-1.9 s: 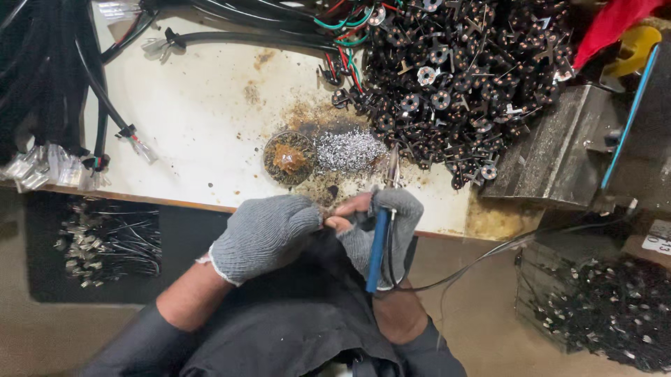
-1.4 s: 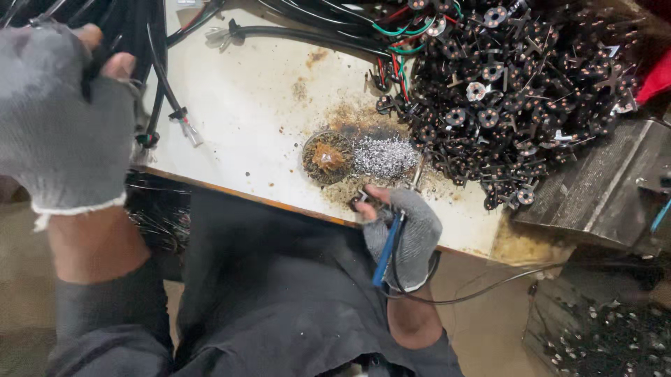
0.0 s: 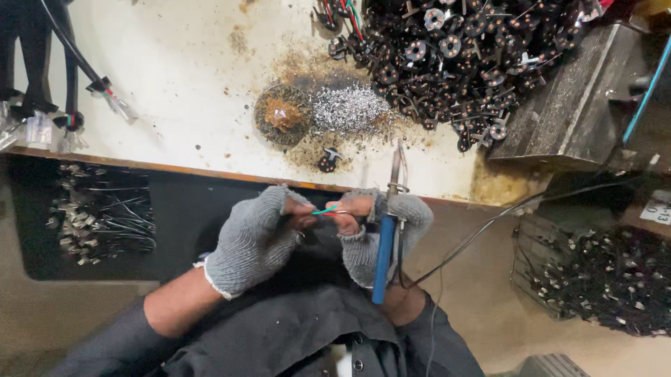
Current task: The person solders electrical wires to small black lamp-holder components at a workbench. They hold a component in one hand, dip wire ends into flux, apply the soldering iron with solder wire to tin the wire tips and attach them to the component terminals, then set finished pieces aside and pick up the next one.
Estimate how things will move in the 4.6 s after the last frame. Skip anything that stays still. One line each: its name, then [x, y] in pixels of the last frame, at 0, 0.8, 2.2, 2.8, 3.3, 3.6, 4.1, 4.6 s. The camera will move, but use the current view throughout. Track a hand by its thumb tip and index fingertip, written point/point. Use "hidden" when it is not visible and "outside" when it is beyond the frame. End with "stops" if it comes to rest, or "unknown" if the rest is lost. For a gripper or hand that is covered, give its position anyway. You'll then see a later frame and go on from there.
blue-handled soldering iron: [389, 223] [383, 222] [378, 224] [388, 180] [365, 189] [354, 196] [363, 209] [356, 227]
small black round lamp-holder component: [328, 161] [328, 161] [328, 161] [328, 161] [326, 165] [313, 171] stops
black cable with red and green wire ends: [315, 213] [296, 212] [299, 224] [219, 116] [228, 123] [237, 191] [294, 187] [296, 185]
left hand: [302, 223]/[304, 211] [297, 224]/[302, 206] [303, 231]/[303, 219] [241, 128]/[230, 126] [252, 130]/[234, 128] [254, 178]/[241, 179] [300, 204]/[288, 184] [302, 198]/[290, 183]
right hand: [334, 209]/[337, 204] [319, 232]/[333, 221] [319, 224]/[332, 218] [340, 166]/[362, 160] [316, 182]/[344, 171] [311, 180]/[326, 172] [333, 229]/[349, 193] [338, 219]/[338, 203]

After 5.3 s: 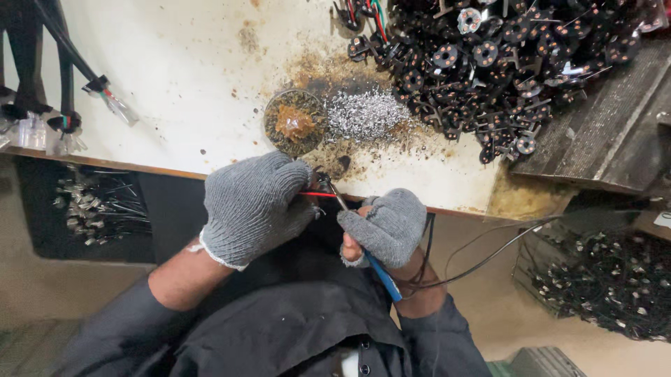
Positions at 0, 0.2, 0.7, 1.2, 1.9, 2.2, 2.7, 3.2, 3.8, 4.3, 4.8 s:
blue-handled soldering iron: [362, 239] [361, 238] [368, 240] [367, 237] [374, 237] [375, 238] [376, 238] [370, 242] [375, 239] [384, 233] [384, 200]
right hand: [335, 237]/[339, 220] [338, 235]/[341, 220] [346, 232]/[349, 218] [347, 235]/[351, 216] [356, 225]/[356, 210] [358, 230]/[359, 212] [356, 232]/[357, 215] [350, 228]/[348, 217] [353, 228]/[351, 215] [364, 221]/[368, 203] [347, 187]/[352, 179]

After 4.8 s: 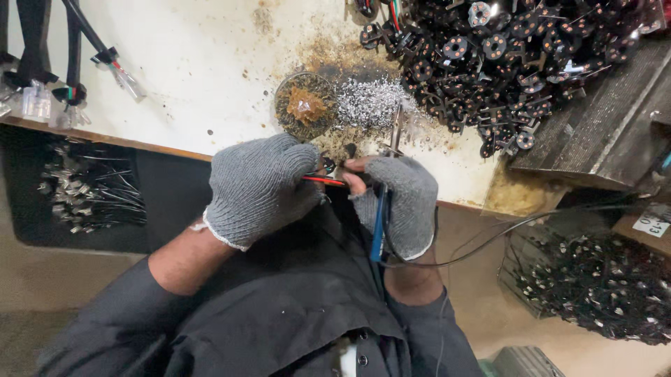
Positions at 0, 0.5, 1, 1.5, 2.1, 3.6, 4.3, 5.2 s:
blue-handled soldering iron: [386, 191] [366, 183] [390, 191] [407, 199] [393, 221] [412, 199] [402, 202] [400, 223]
black cable with red and green wire ends: [316, 178] [315, 177] [317, 182] [317, 181] [315, 181] [337, 195] [337, 189] [309, 209]
left hand: [316, 189]/[306, 171] [315, 185]/[305, 171] [314, 181]/[306, 173] [316, 192]/[312, 173] [314, 195]/[308, 174] [328, 206]/[322, 192] [317, 208]/[320, 196] [314, 209]/[295, 212]
right hand: [350, 176]/[356, 168] [346, 169]/[345, 168] [335, 196]/[382, 175] [369, 203]/[392, 180] [369, 212]/[372, 198] [355, 195]/[411, 179] [345, 199]/[399, 180] [348, 194]/[402, 185]

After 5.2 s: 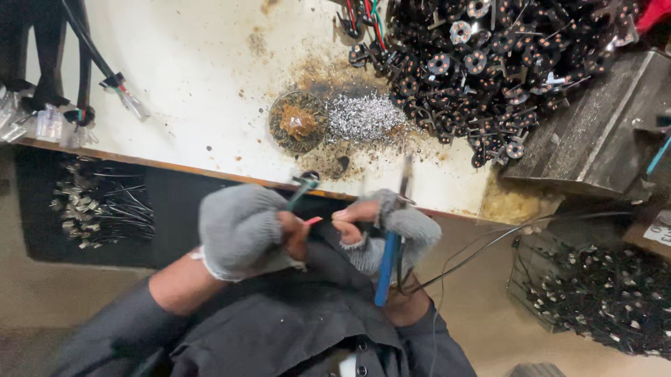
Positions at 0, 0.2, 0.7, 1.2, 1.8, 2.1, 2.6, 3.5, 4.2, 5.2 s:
blue-handled soldering iron: [394, 232] [407, 199] [407, 197] [402, 198] [400, 198] [387, 213] [359, 205] [362, 206] [371, 238] [365, 243]
small black round lamp-holder component: [308, 180] [239, 62] [246, 74] [248, 77] [230, 71] [322, 197] [329, 197] [317, 186] stops
black cable with red and green wire ends: [304, 220] [240, 122] [239, 124] [240, 122] [232, 134] [288, 227] [311, 197] [309, 192] stops
left hand: [309, 220]/[290, 223] [253, 128]/[238, 134] [261, 128]/[243, 125] [262, 131]/[246, 126] [256, 139]/[239, 141] [301, 253]/[287, 236] [305, 226]/[295, 209] [310, 200]/[298, 194] [311, 199]/[295, 198] [314, 203]/[302, 194]
right hand: [344, 205]/[395, 196] [357, 184]/[405, 180] [356, 186]/[404, 179] [352, 188]/[400, 178] [349, 183]/[390, 174] [328, 219]/[349, 186] [327, 198]/[326, 187] [322, 199]/[331, 184] [346, 248]/[351, 215] [343, 232]/[343, 222]

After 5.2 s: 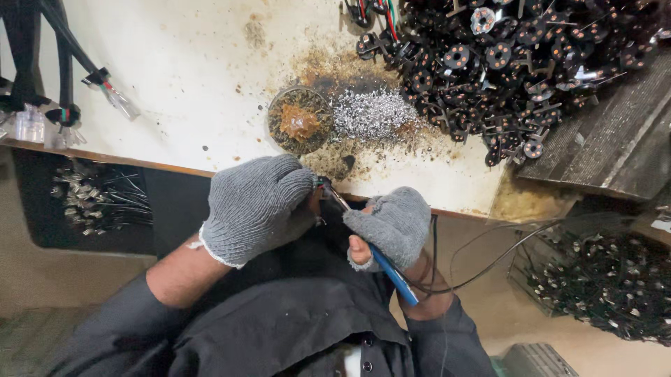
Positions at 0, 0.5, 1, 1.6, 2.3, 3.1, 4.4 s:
blue-handled soldering iron: [370, 242] [376, 245] [365, 243] [369, 244] [427, 230] [505, 180] [430, 198]
left hand: [317, 200]/[304, 191] [316, 194]/[305, 192] [317, 198]/[305, 192] [316, 198]/[302, 192] [318, 187]/[301, 193] stops
right hand: [347, 229]/[348, 220] [353, 235]/[354, 221] [343, 239]/[341, 226] [344, 240]/[346, 225] [406, 246]/[409, 191] [478, 144]/[526, 139] [386, 176]/[428, 156]

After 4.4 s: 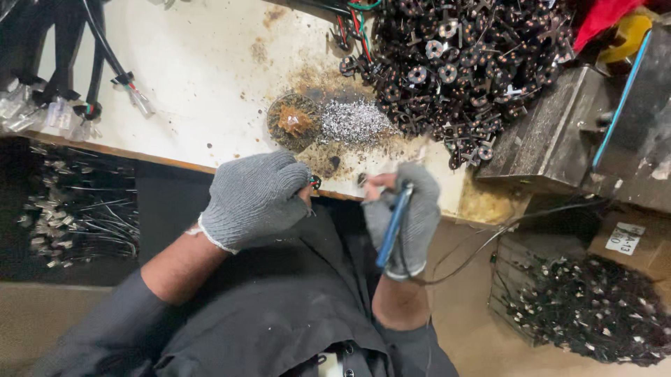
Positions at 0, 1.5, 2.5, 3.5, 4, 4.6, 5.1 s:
blue-handled soldering iron: [404, 199] [360, 178] [360, 194] [394, 238] [374, 248] [385, 224] [381, 226]
small black round lamp-holder component: [364, 180] hidden [329, 169] stops
black cable with red and green wire ends: hidden hidden hidden [315, 224] [314, 215] [301, 209] [303, 219]
left hand: [307, 188]/[296, 185] [373, 141]/[392, 122] outside [299, 230]/[300, 221] [304, 228]/[299, 218] [308, 220]/[299, 214] [312, 228]/[306, 221]
right hand: [366, 183]/[400, 162] [346, 202]/[337, 183] [330, 170]/[348, 173] [340, 224]/[379, 222] [324, 231]/[334, 227] [333, 228]/[373, 206] [326, 227]/[360, 210]

